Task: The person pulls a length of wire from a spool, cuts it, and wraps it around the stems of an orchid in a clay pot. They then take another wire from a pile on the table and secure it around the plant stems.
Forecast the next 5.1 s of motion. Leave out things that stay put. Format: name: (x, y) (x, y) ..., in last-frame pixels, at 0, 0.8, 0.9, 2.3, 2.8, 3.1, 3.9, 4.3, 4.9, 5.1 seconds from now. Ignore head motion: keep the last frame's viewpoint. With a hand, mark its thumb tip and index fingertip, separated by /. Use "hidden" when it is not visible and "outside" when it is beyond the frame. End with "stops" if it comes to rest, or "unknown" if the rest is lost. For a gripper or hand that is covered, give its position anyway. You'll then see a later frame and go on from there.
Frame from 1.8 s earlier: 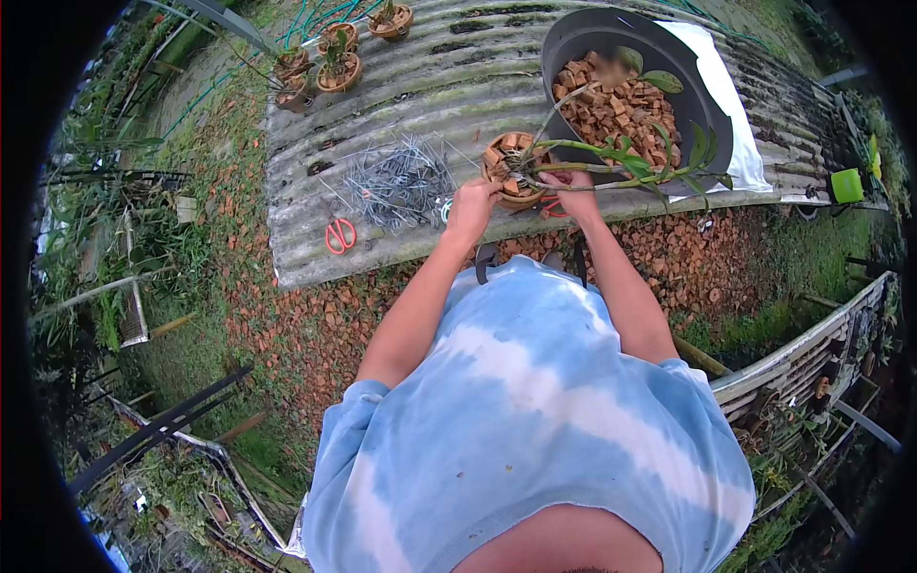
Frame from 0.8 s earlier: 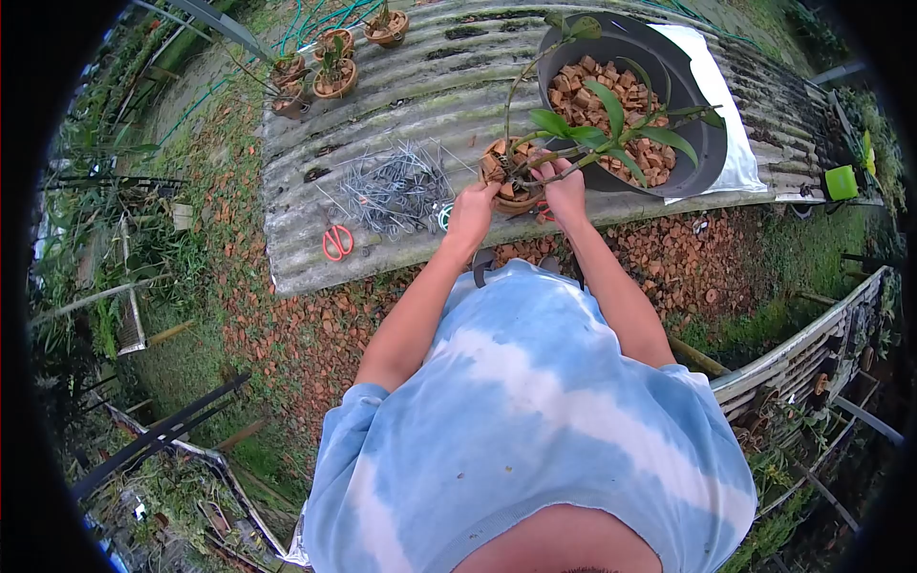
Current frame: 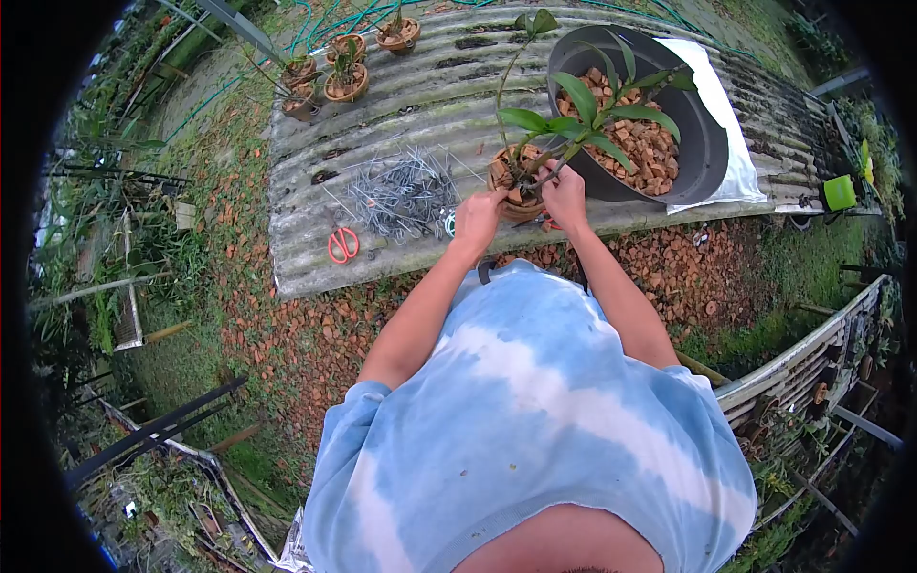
short piece of thin wire: hidden hidden hidden (504, 199) (507, 197) (502, 198) (503, 195) (524, 174) stops
left hand: (500, 207)/(504, 192) (503, 202)/(504, 191) (504, 201)/(504, 191) (499, 207)/(493, 199) (502, 206)/(497, 197) (498, 209)/(492, 199) (501, 209)/(496, 193) (518, 177)/(518, 164) (524, 178)/(524, 170) (525, 178)/(526, 170)
right hand: (542, 170)/(540, 165) (527, 169)/(531, 164) stops

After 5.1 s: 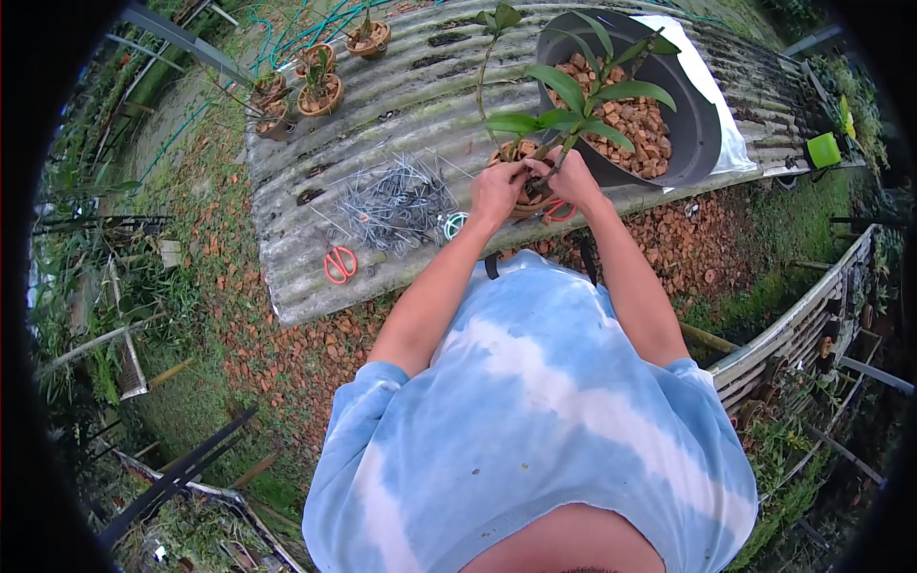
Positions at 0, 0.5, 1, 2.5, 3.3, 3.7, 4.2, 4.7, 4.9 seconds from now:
right hand: (531, 163)/(532, 160) (542, 172)/(531, 166) (548, 157)/(546, 159) (542, 164)/(538, 154) stops

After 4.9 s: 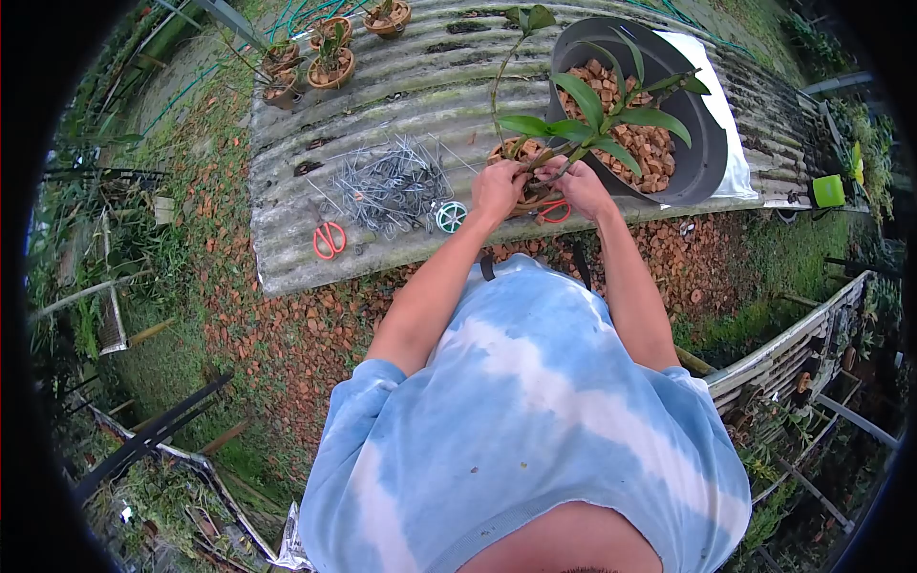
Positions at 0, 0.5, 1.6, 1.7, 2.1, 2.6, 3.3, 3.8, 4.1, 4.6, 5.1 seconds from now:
right hand: (547, 167)/(534, 162) (535, 171)/(533, 166) stops

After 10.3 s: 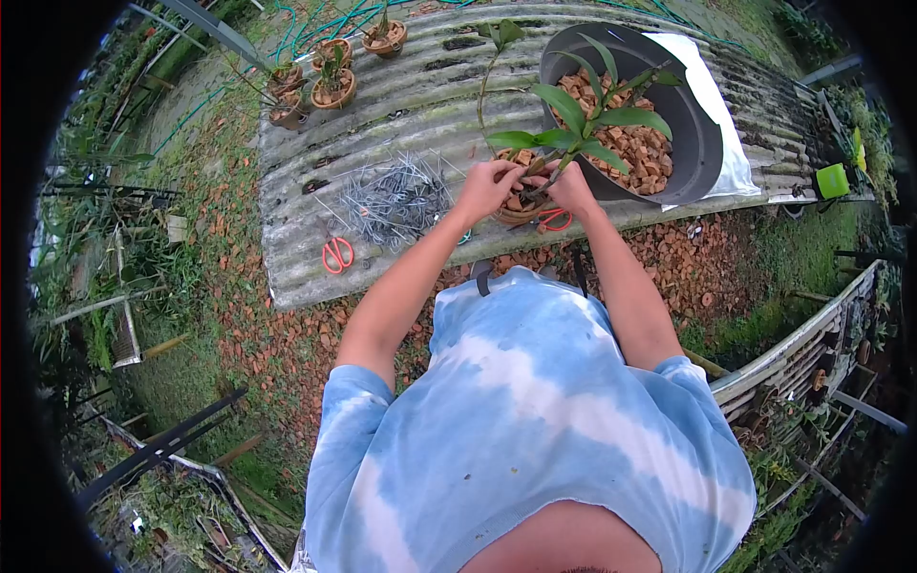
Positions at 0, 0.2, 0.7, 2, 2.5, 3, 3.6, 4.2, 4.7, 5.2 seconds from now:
left hand: (522, 175)/(522, 174) (522, 176)/(521, 182) (513, 176)/(511, 173) (521, 169)/(521, 166) (522, 182)/(526, 172) (502, 200)/(501, 190) (509, 213)/(505, 197) (504, 222)/(500, 195) (504, 222)/(498, 197) (506, 222)/(508, 193)

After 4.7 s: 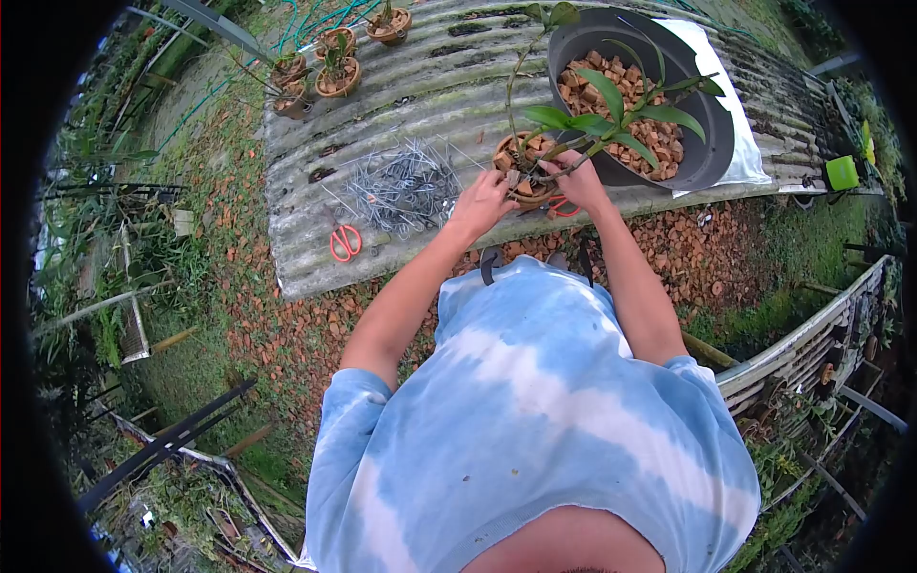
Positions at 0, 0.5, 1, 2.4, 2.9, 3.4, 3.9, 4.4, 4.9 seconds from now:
right hand: (543, 165)/(539, 155) (542, 163)/(537, 154) (548, 171)/(546, 150) (548, 179)/(546, 137) (550, 180)/(546, 159) (549, 178)/(546, 156) (548, 182)/(540, 163) (550, 183)/(545, 155) (548, 186)/(548, 154)

